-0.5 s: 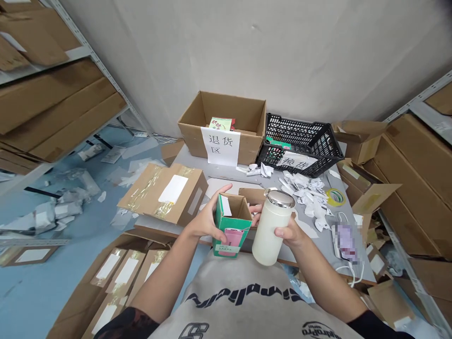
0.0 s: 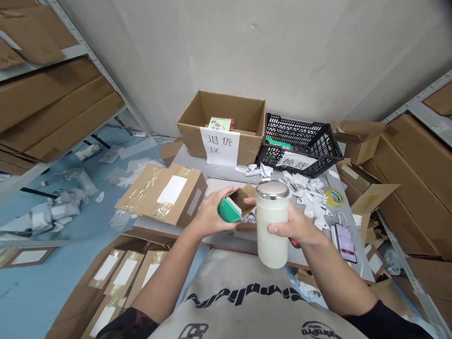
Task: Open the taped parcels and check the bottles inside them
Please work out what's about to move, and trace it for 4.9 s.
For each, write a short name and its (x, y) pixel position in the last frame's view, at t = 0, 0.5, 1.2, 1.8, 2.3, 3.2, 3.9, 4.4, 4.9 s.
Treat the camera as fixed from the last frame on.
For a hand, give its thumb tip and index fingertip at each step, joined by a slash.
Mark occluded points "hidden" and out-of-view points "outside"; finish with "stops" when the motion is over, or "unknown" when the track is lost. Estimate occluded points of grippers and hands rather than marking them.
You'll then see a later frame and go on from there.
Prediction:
cream bottle with steel lid: (273, 226) (262, 237) (259, 240) (279, 200) (260, 203) (239, 206) (244, 207) (241, 208) (237, 205)
green bottle box: (234, 207) (234, 206) (236, 202) (238, 205) (237, 208) (224, 206) (229, 203) stops
left hand: (237, 222)/(234, 187) (237, 216)/(228, 185) (240, 210)/(226, 187) (245, 219)/(236, 202) (247, 220)/(231, 198) (236, 216)/(228, 199) (237, 213)/(217, 186) (239, 213)/(229, 200) (239, 211)/(227, 196)
right hand: (269, 231)/(253, 201) (261, 252)/(240, 215) (264, 254)/(241, 211) (274, 216)/(282, 180) (253, 221)/(265, 186) (240, 218)/(241, 193) (242, 216)/(246, 195) (233, 221)/(240, 195) (245, 208)/(240, 191)

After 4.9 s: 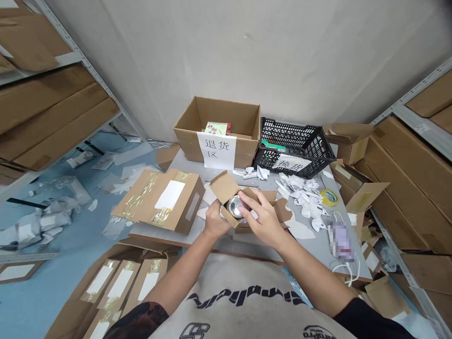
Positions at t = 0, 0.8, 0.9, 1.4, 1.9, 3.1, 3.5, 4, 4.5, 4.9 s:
green bottle box: (230, 203) (221, 202) (220, 203) (224, 203) (221, 200) (207, 199) (193, 189) (205, 183) (207, 184) (248, 178)
left hand: (239, 213)/(226, 199) (226, 210)/(214, 199) (225, 212)/(214, 200) (227, 220)/(221, 200) (228, 212)/(222, 190) (213, 211)/(212, 187) (190, 182)/(176, 153) (194, 169)/(207, 166) (200, 174)/(203, 165) (250, 187)/(237, 159)
right hand: (244, 210)/(239, 194) (229, 209)/(226, 200) (227, 210)/(225, 202) (223, 206)/(221, 197) (229, 205)/(217, 199) (217, 206)/(206, 191) (215, 218)/(227, 190) (211, 217)/(224, 189) (226, 208)/(231, 190) (254, 204)/(259, 189)

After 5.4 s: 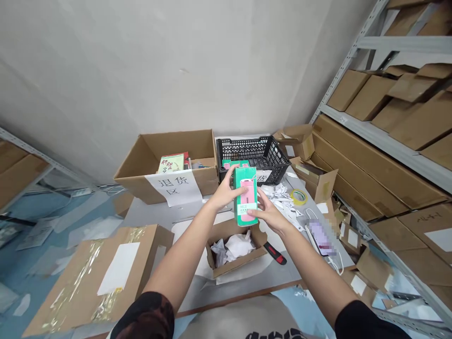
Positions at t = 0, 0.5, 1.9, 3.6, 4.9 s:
green bottle box: (246, 196) (255, 155) (246, 165) stops
open cardboard box with paper filling: (233, 248) (233, 248) (233, 248) (358, 190) hidden
taped cardboard parcel with white labels: (129, 271) (129, 271) (129, 271) (129, 271) (160, 258)
left hand: (248, 187)/(240, 164) (256, 162)/(250, 152) (248, 162)/(246, 151) (275, 204)/(278, 184) (127, 295)/(120, 272)
right hand: (250, 212)/(253, 187) (259, 160)/(263, 147) (251, 159)/(250, 151) (319, 212)/(324, 203) (160, 282)/(171, 256)

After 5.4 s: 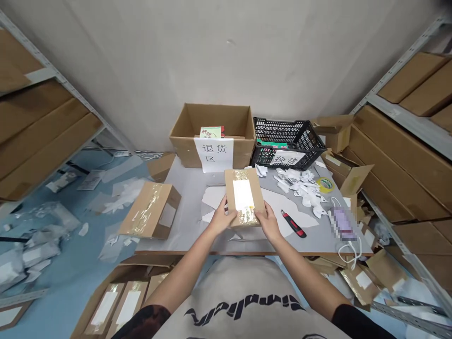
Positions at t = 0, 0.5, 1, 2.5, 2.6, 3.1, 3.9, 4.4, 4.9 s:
taped cardboard parcel with white labels: (244, 197) (252, 203) (248, 202) (261, 197) (260, 200) (264, 197) (261, 200) (263, 206) (257, 199)
left hand: (237, 211)/(228, 193) (257, 208)/(249, 199) (245, 202)/(240, 203) (258, 188)/(252, 185) (259, 192)/(253, 188) (255, 194)/(254, 191) (252, 196)/(252, 192) (254, 193)/(255, 193) (251, 198)/(249, 194)
right hand: (257, 212)/(261, 200) (274, 213)/(278, 200) (280, 198)/(281, 188) (288, 190)/(284, 184) (287, 195)/(282, 187) (304, 183)/(296, 191) (301, 187)/(293, 192) (287, 196)/(283, 193) (286, 198)/(282, 191)

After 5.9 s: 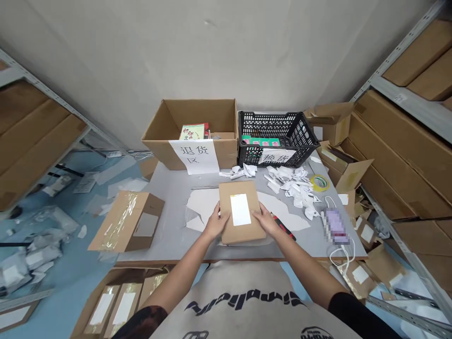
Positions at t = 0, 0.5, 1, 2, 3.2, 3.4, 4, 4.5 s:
taped cardboard parcel with white labels: (241, 212) (247, 209) (242, 207) (231, 203) (246, 211) (237, 210) (249, 207) (250, 210)
left hand: (230, 211)/(221, 200) (234, 211)/(230, 202) (227, 209)/(229, 203) unknown

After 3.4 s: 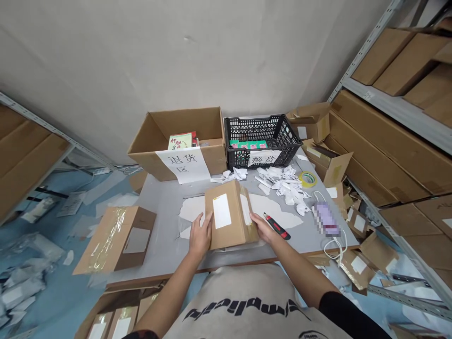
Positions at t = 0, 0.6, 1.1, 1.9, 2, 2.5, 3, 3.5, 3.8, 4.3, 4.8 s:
taped cardboard parcel with white labels: (230, 215) (240, 210) (242, 213) (239, 216) (241, 218) (243, 222) (241, 219) (236, 208) stops
red and black utility knife: (277, 226) (277, 226) (277, 226) (276, 222) (279, 214) (269, 208) (273, 206) (277, 200) (285, 210) (281, 208) (278, 208)
left hand: (214, 222)/(213, 213) (236, 221)/(228, 208) (238, 223)/(231, 210) (233, 223)/(228, 208) (231, 221)/(230, 205) (242, 228)/(229, 211) (246, 245)/(248, 209) (251, 229)/(252, 196) (252, 228)/(256, 192) stops
right hand: (251, 215)/(246, 214) (256, 215)/(256, 202) (255, 217)/(254, 207) (278, 230)/(279, 226) (278, 221)/(279, 219) (263, 216)/(265, 214) (264, 212)/(263, 209) (267, 204)/(268, 204) (276, 208)/(274, 207) (271, 207)/(265, 197) (270, 205)/(265, 196)

